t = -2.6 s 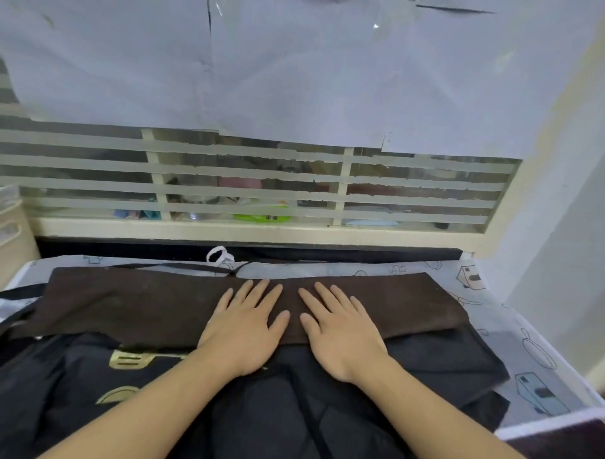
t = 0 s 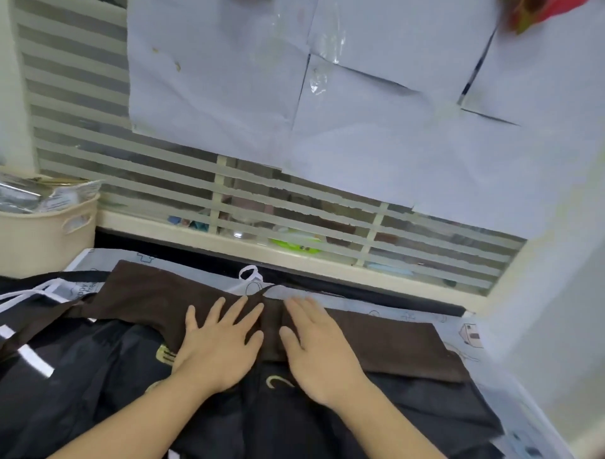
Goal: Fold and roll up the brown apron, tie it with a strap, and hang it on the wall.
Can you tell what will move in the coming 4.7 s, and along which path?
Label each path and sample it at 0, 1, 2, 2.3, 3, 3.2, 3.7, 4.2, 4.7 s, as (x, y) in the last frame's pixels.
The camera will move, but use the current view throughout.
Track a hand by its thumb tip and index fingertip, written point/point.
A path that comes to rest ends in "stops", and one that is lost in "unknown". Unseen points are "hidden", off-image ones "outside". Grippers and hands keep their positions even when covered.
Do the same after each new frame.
brown apron: (274, 329) (274, 329) (335, 355) (328, 359) (255, 331) (260, 336) (259, 340) (261, 339) (296, 357)
left hand: (260, 325)/(260, 296) (277, 331)/(268, 297) (321, 388)/(325, 346) (305, 316)/(310, 321) (186, 305)/(195, 274) (181, 320)/(179, 278) (264, 347)/(259, 308) (270, 362)/(256, 310) (295, 368)/(296, 342)
right hand: (285, 324)/(286, 295) (466, 370)/(467, 374) (490, 379)/(485, 366) (404, 296)/(399, 254) (345, 384)/(327, 337) (336, 389)/(326, 340) (293, 343)/(295, 316) (332, 352)/(358, 329) (373, 370)/(384, 365)

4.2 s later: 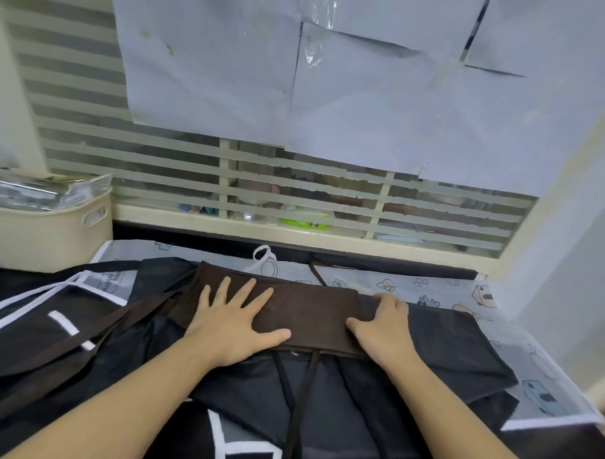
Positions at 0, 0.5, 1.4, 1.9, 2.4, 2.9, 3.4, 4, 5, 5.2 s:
brown apron: (279, 312) (314, 326) (303, 331) (275, 325) (282, 333) (290, 336) (290, 336) (288, 337) (279, 335) (277, 331)
left hand: (289, 331)/(271, 286) (314, 335)/(312, 312) (280, 299)/(299, 306) (255, 323)/(240, 280) (277, 335)/(275, 297) (281, 334)/(271, 297) (292, 343)/(275, 299) (286, 336)/(274, 297) (255, 340)/(265, 307) (261, 342)/(271, 320)
right hand: (347, 319)/(371, 297) (387, 332)/(397, 327) (333, 337)/(330, 286) (301, 376)/(291, 332) (292, 345)/(289, 312) (361, 344)/(363, 309) (309, 361)/(331, 338) (266, 408)/(280, 414) (299, 385)/(283, 340) (305, 368)/(288, 346)

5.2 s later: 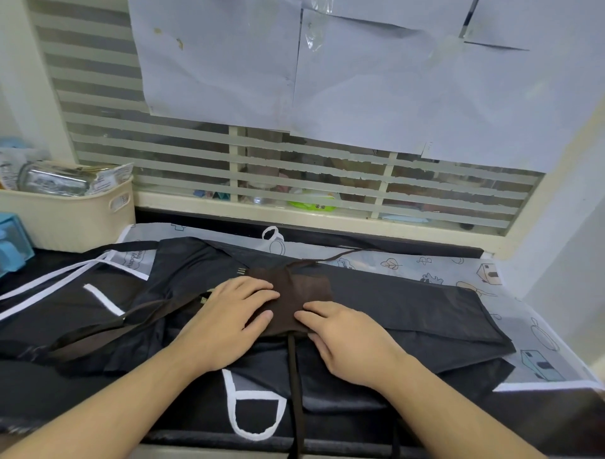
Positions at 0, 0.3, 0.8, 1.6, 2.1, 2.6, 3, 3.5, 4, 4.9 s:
brown apron: (285, 301) (281, 292) (288, 288) (290, 288) (312, 259) (301, 316) (310, 303) (317, 256) (305, 248) (304, 252)
left hand: (271, 309)/(280, 291) (268, 322)/(277, 307) (263, 274)/(254, 290) (266, 307)/(267, 298) (287, 246)/(294, 238) (280, 314)/(285, 305) (261, 290)/(283, 294) (311, 247)/(312, 253) (304, 264)/(306, 253) (302, 273)/(308, 253)
right hand: (311, 331)/(296, 313) (311, 301)/(310, 304) (303, 297)/(302, 290) (311, 302)/(316, 303) (345, 251)/(337, 246) (333, 315)/(328, 315) (350, 307)/(337, 297) (367, 249)/(347, 241) (341, 236)/(340, 222) (309, 247)/(313, 238)

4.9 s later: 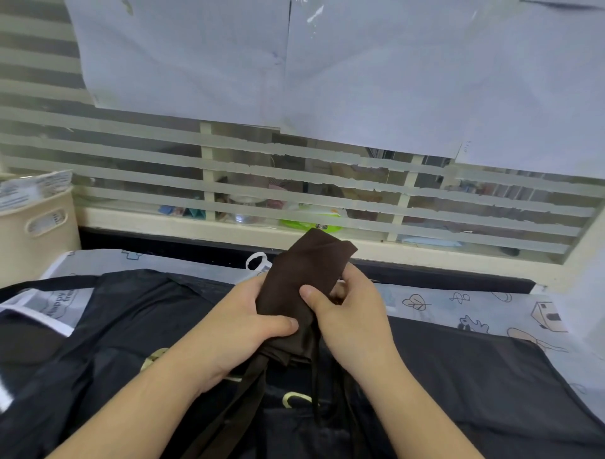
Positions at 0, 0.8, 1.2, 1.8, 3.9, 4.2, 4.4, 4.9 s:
brown apron: (299, 293) (274, 294) (272, 301) (301, 389) (287, 336) (265, 297) (260, 295) (276, 311)
left hand: (295, 327)/(304, 296) (287, 321)/(299, 311) (290, 296)/(289, 338) (332, 390)/(320, 402) outside (280, 306)/(302, 333) (281, 270)/(287, 311) (302, 287)/(296, 316)
right hand: (305, 288)/(311, 275) (313, 285)/(312, 297) (315, 305)/(337, 324) (305, 304)/(325, 330) unknown

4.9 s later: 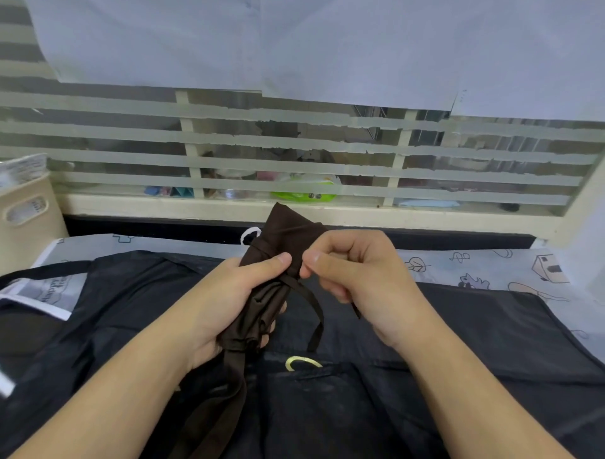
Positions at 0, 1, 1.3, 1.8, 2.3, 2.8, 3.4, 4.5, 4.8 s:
brown apron: (269, 279) (260, 263) (270, 278) (288, 315) (277, 314) (288, 334) (289, 333) (275, 319) (278, 324)
left hand: (295, 253)/(291, 283) (272, 228)/(296, 257) (288, 248)/(307, 271) (300, 290)/(313, 276) (292, 268)/(295, 276) (302, 287)/(321, 289) (306, 269)/(303, 309) (288, 252)/(299, 257) (294, 261)/(308, 262)
right hand: (307, 254)/(305, 277) (282, 256)/(293, 252) (293, 261)/(298, 271) (305, 270)/(311, 287) (323, 244)/(326, 270) (303, 254)/(295, 282) (314, 250)/(281, 250) (293, 279)/(318, 292) (293, 286)/(283, 269)

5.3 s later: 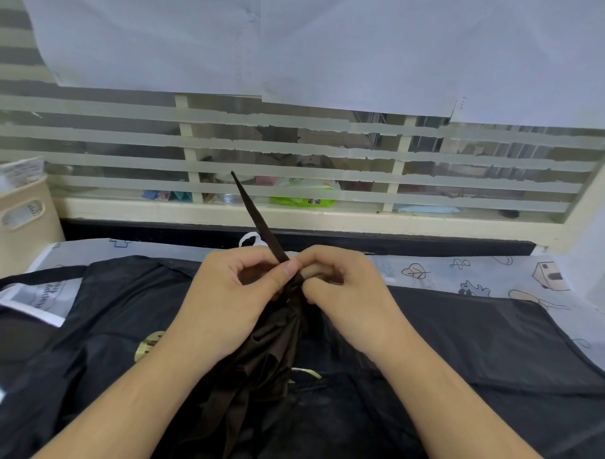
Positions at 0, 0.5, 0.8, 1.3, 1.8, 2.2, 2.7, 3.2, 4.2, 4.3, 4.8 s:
brown apron: (276, 329) (294, 310) (285, 300) (284, 319) (286, 338) (287, 332) (289, 347) (261, 334) (290, 332) (288, 332) (292, 325)
left hand: (291, 265)/(303, 262) (268, 254)/(284, 262) (239, 239)/(245, 252) (246, 239)/(242, 268) (296, 293)/(301, 293) (280, 276)/(288, 268) (281, 306)/(307, 268) (276, 256)/(277, 259) (289, 268)/(296, 274) (289, 271)/(295, 277) (265, 259)/(279, 262)
right hand: (306, 286)/(285, 276) (335, 264)/(331, 244) (346, 261)/(342, 243) (365, 268)/(358, 245) (303, 258)/(296, 278) (293, 252)/(289, 278) (279, 305)/(274, 296) (285, 306)/(267, 275) (298, 280)/(291, 293) (294, 282)/(286, 297) (322, 269)/(314, 284)

